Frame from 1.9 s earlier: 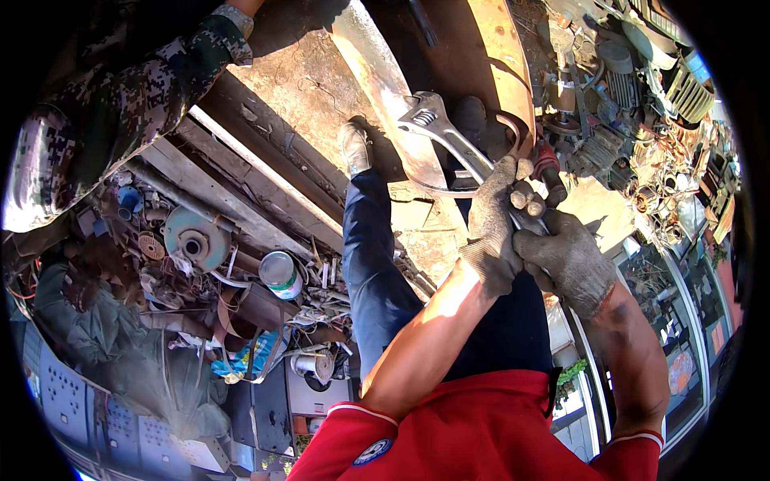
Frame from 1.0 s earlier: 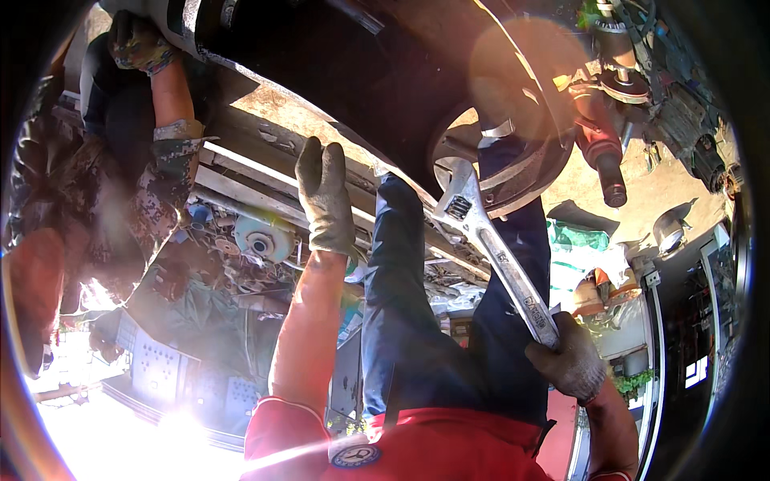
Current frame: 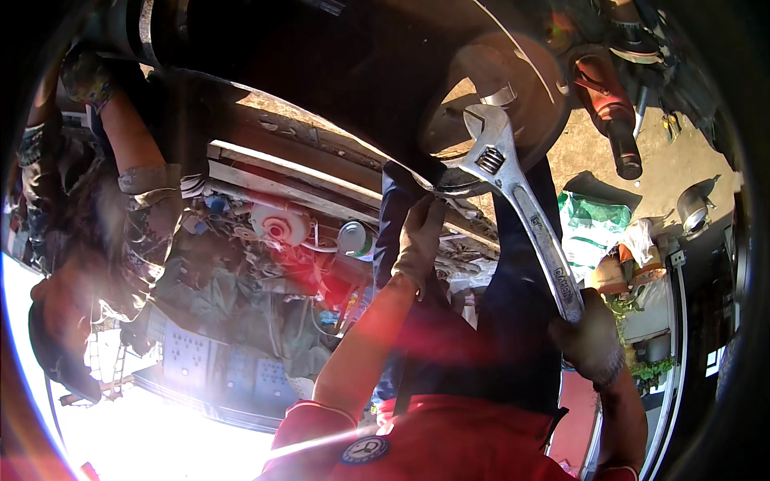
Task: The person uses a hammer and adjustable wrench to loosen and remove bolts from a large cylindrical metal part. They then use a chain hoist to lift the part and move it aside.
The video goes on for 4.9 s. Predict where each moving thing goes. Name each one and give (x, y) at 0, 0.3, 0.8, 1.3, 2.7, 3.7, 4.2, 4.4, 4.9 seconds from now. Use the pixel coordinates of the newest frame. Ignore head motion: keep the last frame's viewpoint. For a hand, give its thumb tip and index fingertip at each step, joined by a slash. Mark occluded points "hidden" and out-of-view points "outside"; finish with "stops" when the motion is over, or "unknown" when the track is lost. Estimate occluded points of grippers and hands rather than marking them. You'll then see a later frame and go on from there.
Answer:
large silver adjustable wrench: (529, 214) (523, 209) (517, 199) (475, 154) (605, 196) (537, 172) (516, 178) (490, 194) (491, 176)
left hand: (442, 206)/(434, 193) (426, 216)/(423, 204) (426, 219)/(424, 206) (397, 166)/(392, 154) (406, 171)/(401, 147) (431, 229)/(447, 218) (406, 241)/(420, 229) (398, 250)/(413, 239) (501, 287)/(500, 255)
right hand: (558, 322)/(573, 310) (540, 323)/(558, 313) (535, 312)/(550, 302) (462, 296)/(481, 282) (449, 332)/(458, 343) (327, 124)/(298, 115) (381, 145)/(349, 132) (448, 265)/(455, 235) (506, 307)/(523, 280)

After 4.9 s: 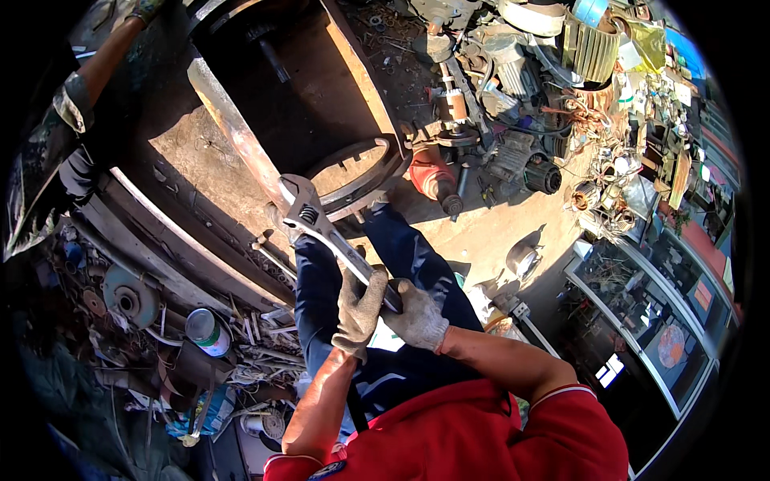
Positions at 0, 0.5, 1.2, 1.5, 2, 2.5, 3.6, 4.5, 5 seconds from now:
large silver adjustable wrench: (343, 247) (477, 108) stops
left hand: (377, 275)/(369, 260) (418, 266)/(405, 254) (421, 264)/(403, 256) (360, 274)/(345, 267) (302, 353)/(307, 349) (427, 365)/(429, 357) (353, 381)/(348, 373) (407, 376)/(407, 368) (393, 373)/(394, 369)
right hand: (383, 309)/(390, 288) (484, 142)/(485, 150) (466, 255)/(464, 247) (481, 259)/(478, 250) (475, 256)/(472, 242) (509, 192)/(505, 189) (529, 306)/(527, 306) (542, 275)/(538, 257) (556, 314)/(554, 299)

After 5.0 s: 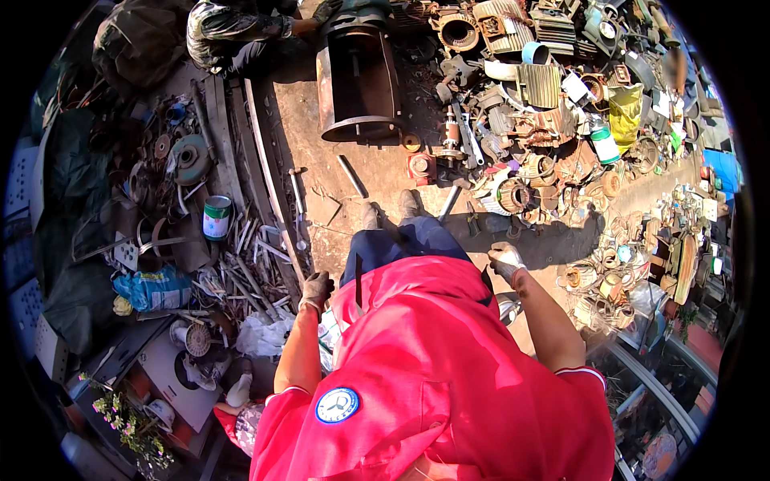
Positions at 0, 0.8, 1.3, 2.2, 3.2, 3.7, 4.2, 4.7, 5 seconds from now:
small ball-peen hammer: (296, 190) (296, 190) (296, 190) (296, 190) (296, 190) (296, 190) (298, 192) (311, 186) (351, 186)
left hand: (327, 270)/(330, 273) (335, 261)/(339, 265) (336, 279)/(342, 282) (328, 222)/(323, 220) (279, 229)/(278, 232) (293, 210)/(294, 214) (302, 189)/(295, 193) (314, 188)/(311, 189) (344, 198)/(345, 187)
right hand: (490, 253)/(492, 247) (510, 221)/(506, 220) (482, 217)/(482, 222) (465, 217)/(466, 214) (382, 124)/(388, 114) (356, 210)/(360, 208) (355, 205)/(359, 206) (327, 192)/(329, 194) (344, 178)/(345, 181)

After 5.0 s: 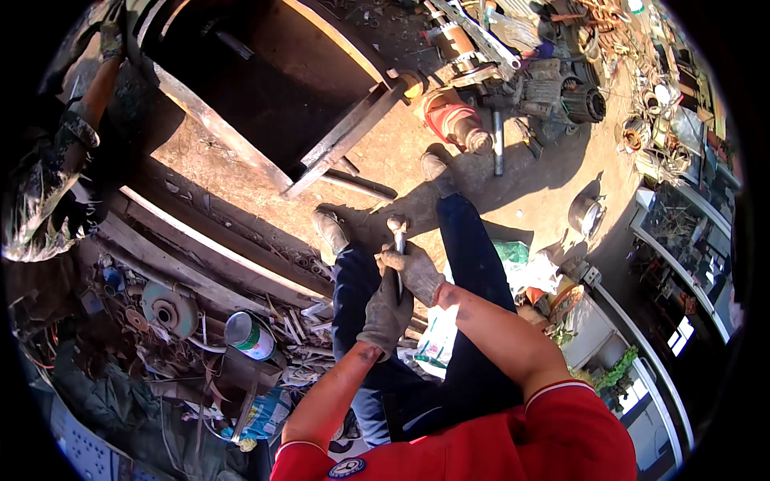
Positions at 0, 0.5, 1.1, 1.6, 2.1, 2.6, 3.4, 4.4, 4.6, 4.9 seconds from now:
small ball-peen hammer: (399, 259) (416, 221) (431, 232) (444, 243) (387, 314) (394, 187) (341, 106) (187, 147) (155, 140) (177, 137)
sledgehammer with steel pipe handle: (498, 138) (498, 138) (496, 155) (506, 271) (424, 312) (368, 242) (240, 121) (443, 34) (440, 37) (388, 48)
left hand: (407, 289)/(390, 266) (428, 234)/(416, 230) (421, 206)/(417, 209) (461, 265)/(458, 274) (388, 317)/(386, 302) (393, 204)/(389, 190) (285, 93)/(306, 101) (216, 117)/(220, 115) (180, 123)/(180, 114) (197, 94)/(193, 114)
right hand: (381, 256)/(381, 252) (452, 213)/(456, 207) (489, 139)/(490, 142) (499, 261)/(486, 262) (408, 299)/(406, 294) (384, 270)/(387, 234) (275, 161)/(302, 136) (401, 100)/(378, 79) (393, 46)/(405, 67) (363, 57)/(384, 68)

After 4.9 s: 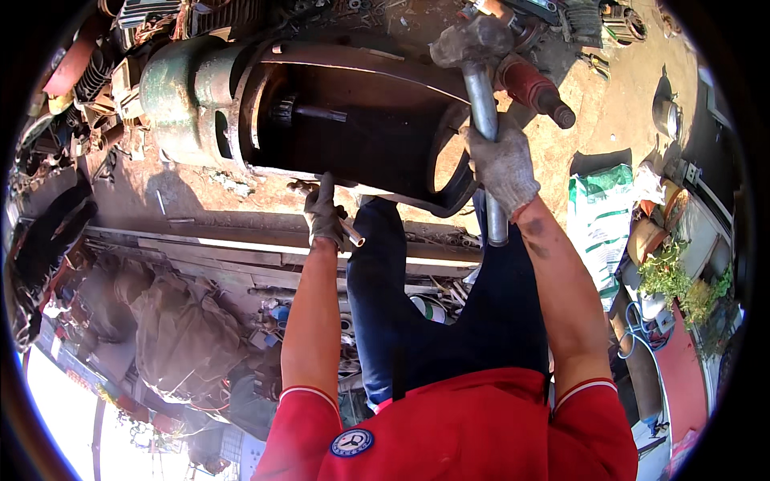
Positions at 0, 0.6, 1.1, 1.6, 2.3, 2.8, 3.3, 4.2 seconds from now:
sledgehammer with steel pipe handle: (486, 124) (495, 80) (460, 114) (563, 54) (449, 116) (543, 95) (529, 117) (507, 149)
right hand: (467, 128)/(482, 124) (476, 50)/(499, 55) (441, 113)/(460, 108) (524, 20)/(533, 29) (428, 109)/(452, 106) (500, 54)/(519, 63) unknown

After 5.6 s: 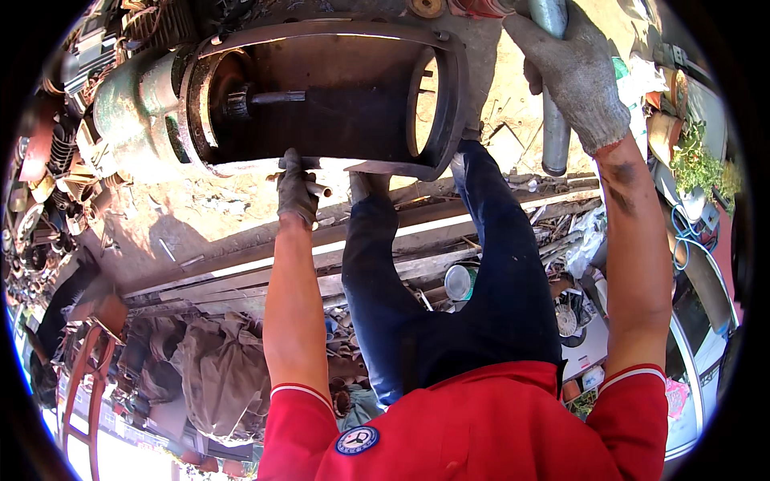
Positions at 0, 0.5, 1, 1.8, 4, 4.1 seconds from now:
small ball-peen hammer: (298, 184) (304, 185) (307, 212) (326, 278) (367, 327) (373, 330)
sledgehammer with steel pipe handle: (551, 36) (599, 6) outside outside (507, 57) (490, 80)
left hand: (295, 151)/(305, 163) (298, 152)/(313, 159) (302, 177)/(305, 184) (323, 253)/(325, 253) (370, 307)/(368, 302) (374, 307)/(373, 303)
right hand: (489, 25)/(514, 27) outside outside (314, 5)/outside (482, 52)/(497, 45) (476, 74)/(490, 65)

